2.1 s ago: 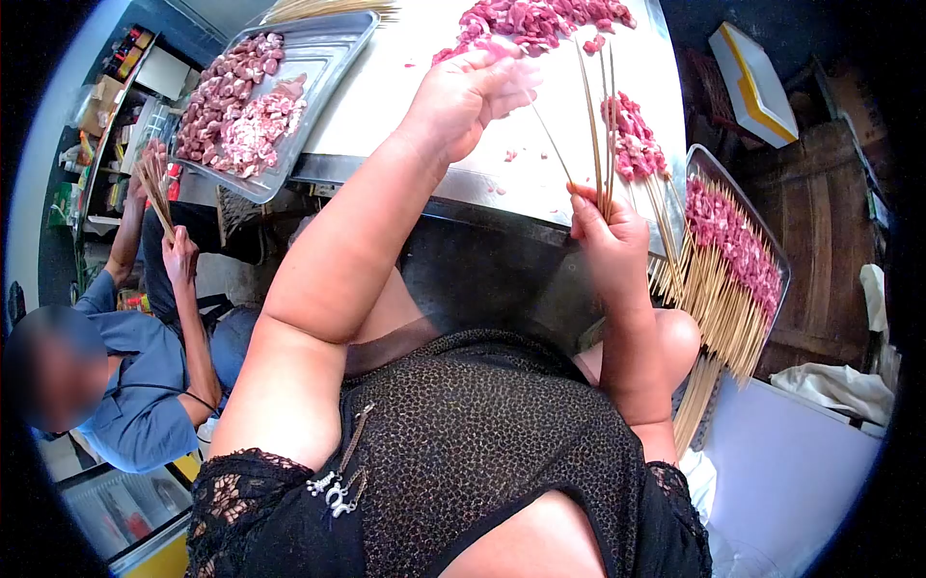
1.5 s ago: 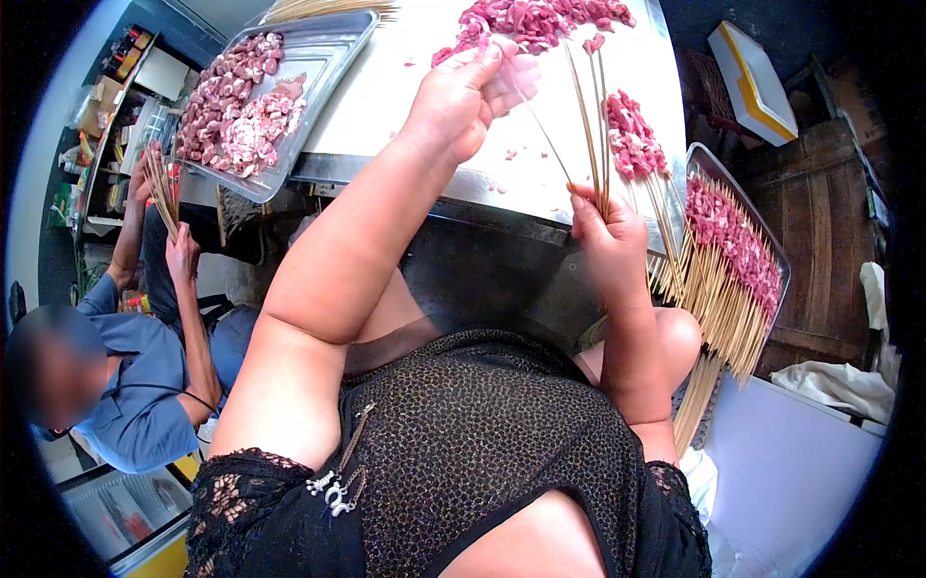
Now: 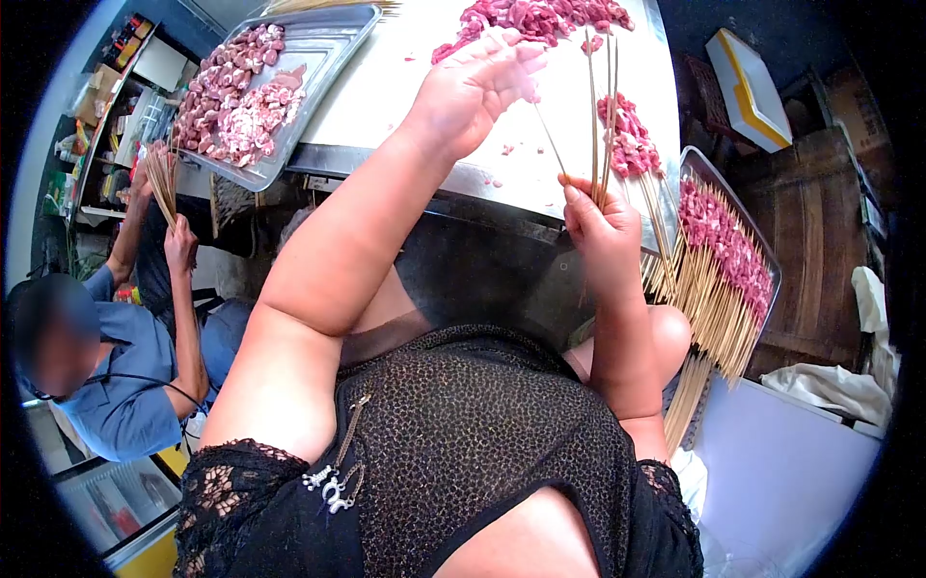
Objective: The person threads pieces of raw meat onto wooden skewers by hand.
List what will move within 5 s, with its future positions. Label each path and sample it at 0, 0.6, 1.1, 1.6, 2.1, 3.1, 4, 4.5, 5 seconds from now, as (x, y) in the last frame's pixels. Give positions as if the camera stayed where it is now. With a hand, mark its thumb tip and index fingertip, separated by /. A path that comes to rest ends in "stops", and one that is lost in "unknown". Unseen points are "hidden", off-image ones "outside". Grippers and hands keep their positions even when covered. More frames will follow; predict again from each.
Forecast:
bunch of wooden skewers: (600, 147) (594, 148) (579, 147) (596, 134) (585, 145) (611, 141) (576, 147) (585, 147) (602, 137)
single wooden skewer: (544, 127) (539, 128) (529, 129) (543, 123) (526, 116) (555, 118) (520, 131) (531, 128) (543, 118)
piece of raw meat: (506, 46) (505, 53) (503, 68) (539, 115) (528, 121) (555, 118) (524, 135) (534, 133) (546, 122)
piece of raw meat: hidden hidden hidden hidden hidden (432, 103) (461, 40) (489, 48) (527, 84)
left hand: (505, 47)/(523, 40) (471, 33)/(514, 38) (485, 54)/(508, 54) (533, 83)/(545, 92) (479, 44)/(514, 41) (438, 106)/(424, 101) (463, 34)/(485, 40) (482, 47)/(504, 50) (524, 90)/(537, 86)
right hand: (570, 191)/(560, 181) (565, 191)/(554, 181) (553, 192)/(545, 179) (556, 176)/(546, 163) (551, 183)/(540, 170) (572, 181)/(561, 169) (551, 195)/(539, 184) (561, 191)/(551, 179) (568, 181)/(556, 169)

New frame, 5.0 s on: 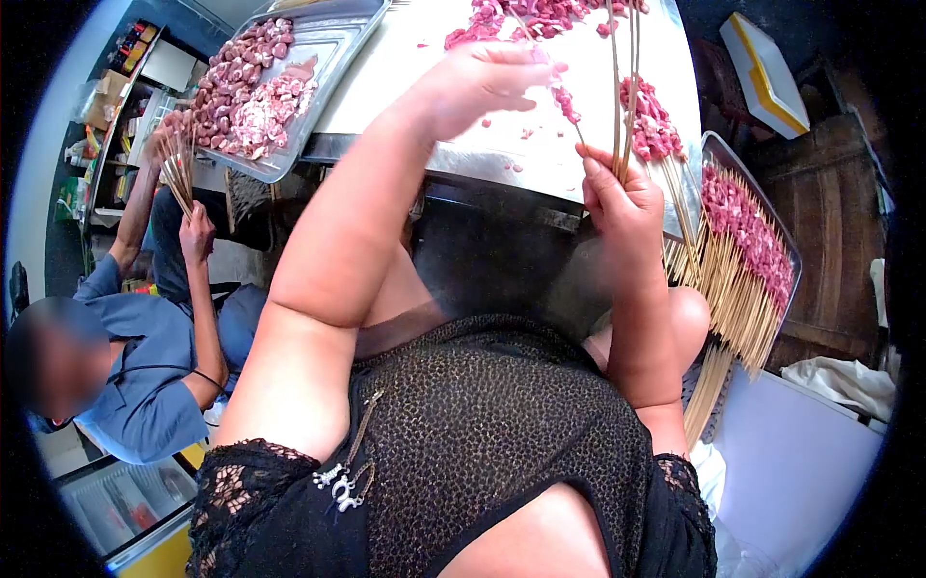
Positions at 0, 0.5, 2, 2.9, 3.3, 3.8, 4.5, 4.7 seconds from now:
bunch of wooden skewers: (624, 118) (629, 118) (601, 128) (607, 124) (612, 125) (589, 123) (648, 131) (723, 133)
single wooden skewer: (563, 100) (571, 97) (546, 110) (556, 108) (556, 108) (543, 102) (585, 98) (687, 97)
piece of raw meat: (566, 104) (574, 103) (552, 119) (561, 114) (560, 116) (572, 111) (588, 105) (691, 109)
piece of raw meat: (544, 65) (556, 66) (531, 91) (544, 87) (544, 86) (553, 75) (566, 60) (676, 70)
piece of raw meat: hidden (456, 110) (485, 27) (512, 29) (517, 45) (518, 40) (549, 33) (661, 38)
left hand: (542, 70)/(555, 67) (448, 114)/(449, 104) (488, 27)/(497, 20) (501, 28)/(521, 33) (513, 41)/(534, 49) (507, 28)/(533, 38) outside/(520, 16) outside
right hand: (590, 163)/(578, 151) (598, 163)/(584, 149) (579, 174)/(569, 163) (590, 171)/(582, 157) (593, 172)/(584, 161) (586, 168)/(578, 151) (618, 184)/(610, 165) (712, 190)/(708, 172)

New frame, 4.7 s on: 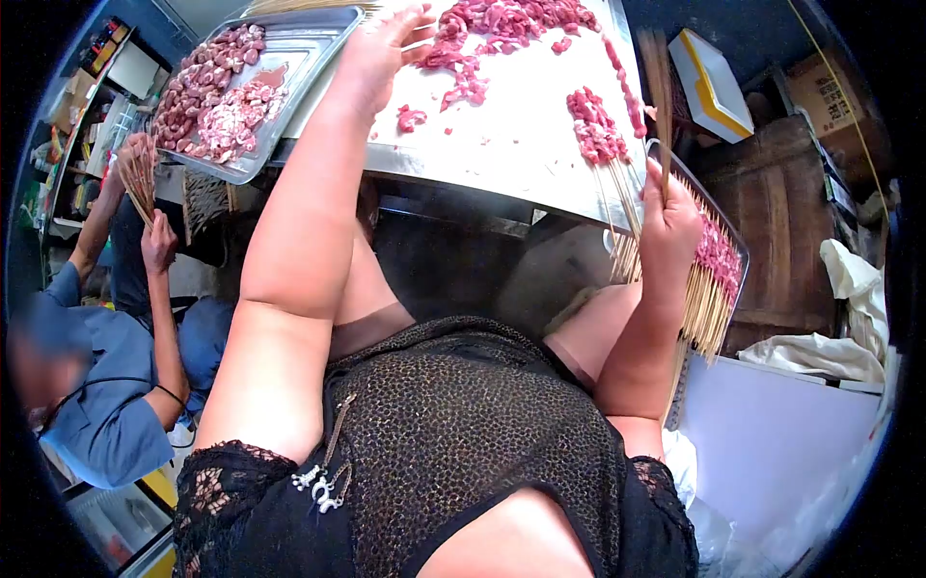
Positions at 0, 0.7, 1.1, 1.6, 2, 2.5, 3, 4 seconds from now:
bunch of wooden skewers: (664, 133) (537, 162) (551, 152) (552, 168) (552, 166) (562, 156) (555, 152) (551, 147)
single wooden skewer: hidden hidden (528, 120) (520, 142) (523, 144) (524, 135) (518, 127) (514, 125)
piece of raw meat: hidden (435, 66) (447, 42) (465, 39) (473, 51) (473, 42) (484, 47) (476, 43)
left hand: (413, 8)/(427, 9) (433, 70)/(440, 61) (445, 40)/(458, 37) (465, 44)/(476, 37) (478, 51)/(487, 41) (471, 44)/(488, 47) (478, 46)/(497, 47) (471, 43)/(490, 48)
right hand: (655, 182)/(651, 167) (532, 174)/(519, 182) (540, 177)/(534, 169) (530, 186)/(522, 173) (532, 184)/(526, 168) (544, 176)/(538, 160) (537, 177)/(531, 161) (541, 177)/(539, 160)

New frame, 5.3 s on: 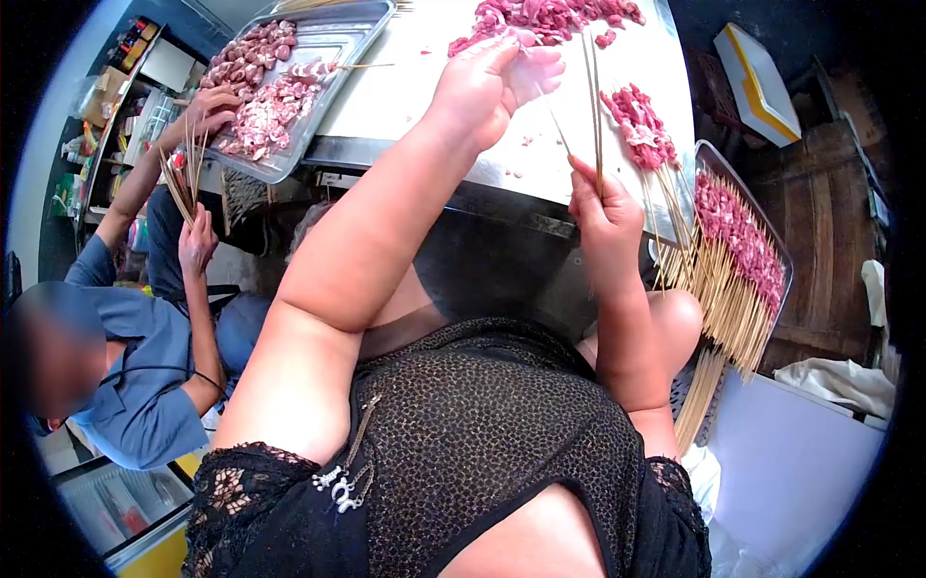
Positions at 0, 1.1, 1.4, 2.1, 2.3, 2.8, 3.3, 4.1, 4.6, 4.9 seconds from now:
bunch of wooden skewers: (599, 150) (632, 137) (619, 159) (609, 161) (609, 161) (610, 162) (619, 163) stops
single wooden skewer: (556, 123) (588, 120) (574, 133) (566, 137) stops
piece of raw meat: (522, 43) (585, 112) (570, 125) (559, 126) stops
piece of raw meat: hidden hidden (495, 88) (514, 52) (517, 52) (520, 54) (521, 47) stops
left hand: (509, 38)/(535, 42) (586, 87)/(591, 102) (487, 98)/(481, 95) (508, 48)/(520, 53) (512, 45)/(521, 53) (523, 55)/(529, 58) (516, 45)/(527, 51) stops
right hand: (576, 180)/(572, 162) (602, 172)/(591, 157) (595, 189)/(589, 173) (587, 190)/(586, 172) stops

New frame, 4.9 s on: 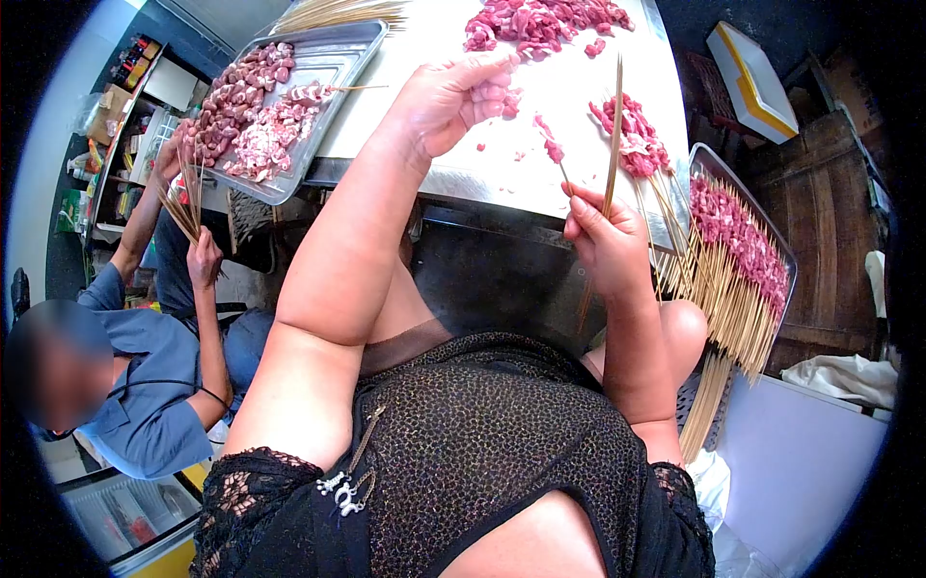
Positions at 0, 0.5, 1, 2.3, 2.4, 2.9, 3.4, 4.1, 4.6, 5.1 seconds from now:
single wooden skewer: (554, 152) (553, 151) (554, 151) (559, 148) (559, 150) (552, 153) (551, 154) (552, 148) (559, 144) (572, 140)
piece of raw meat: (550, 142) (549, 141) (547, 140) (552, 138) (552, 140) (545, 143) (544, 144) (548, 141) (557, 135) (567, 133)
piece of raw meat: (508, 64) (508, 62) (507, 61) (498, 62) (480, 49) (485, 52) (494, 55) (511, 59) (531, 49) (536, 62)
left hand: (498, 62)/(513, 63) (500, 63)/(515, 65) (504, 60)/(517, 66) (508, 79)/(516, 81) (475, 44)/(493, 57) (475, 48)/(502, 49) (483, 52)/(508, 56) (504, 58)/(530, 58) (524, 55)/(550, 55) (519, 52)/(552, 46)
right hand: (577, 200)/(565, 187) (577, 198)/(565, 185) (577, 201)/(566, 186) (582, 201)/(576, 184) (582, 202)/(575, 185) (577, 204)/(571, 188) (575, 204)/(570, 185) (571, 198)/(561, 184) (579, 198)/(560, 181) (587, 201)/(590, 182)

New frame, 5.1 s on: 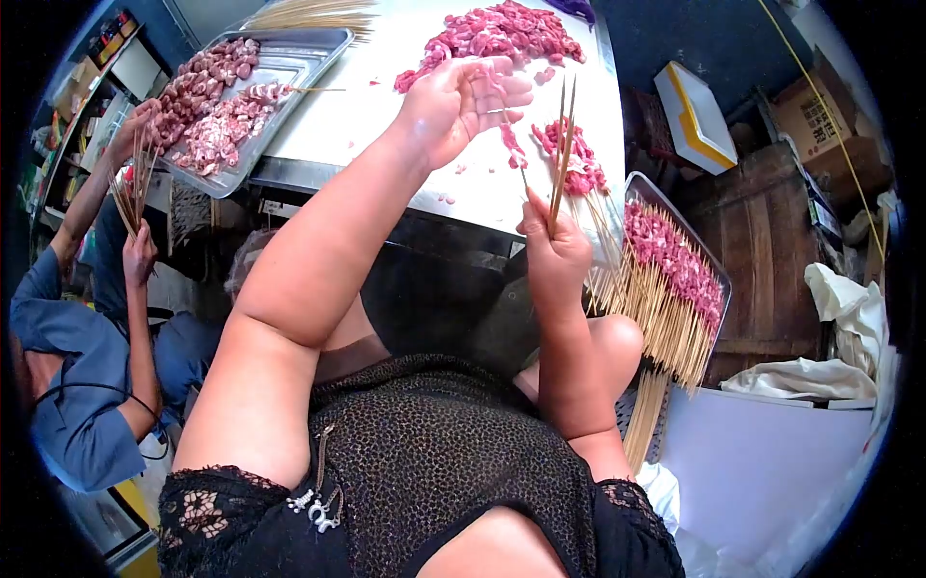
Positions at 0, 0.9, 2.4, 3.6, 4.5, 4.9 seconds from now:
bunch of wooden skewers: (557, 195) (542, 213) (553, 212) (588, 328) (583, 396) (517, 394)
single wooden skewer: (517, 153) (490, 157) (509, 150) (515, 256) (251, 280) hidden
piece of raw meat: (512, 146) (487, 146) hidden hidden hidden hidden
piece of raw meat: (492, 78) (471, 87) hidden hidden hidden hidden
left hand: (478, 66)/(509, 65) (458, 67)/(479, 68) (526, 149)/(530, 131) (494, 266)/(518, 261) (265, 287)/(265, 280) (276, 299)/(278, 294)
right hand: (527, 211)/(530, 194) (508, 219)/(493, 200) (522, 212)/(509, 193) (546, 344)/(545, 290) (541, 411)/(535, 376) (500, 430)/(488, 421)

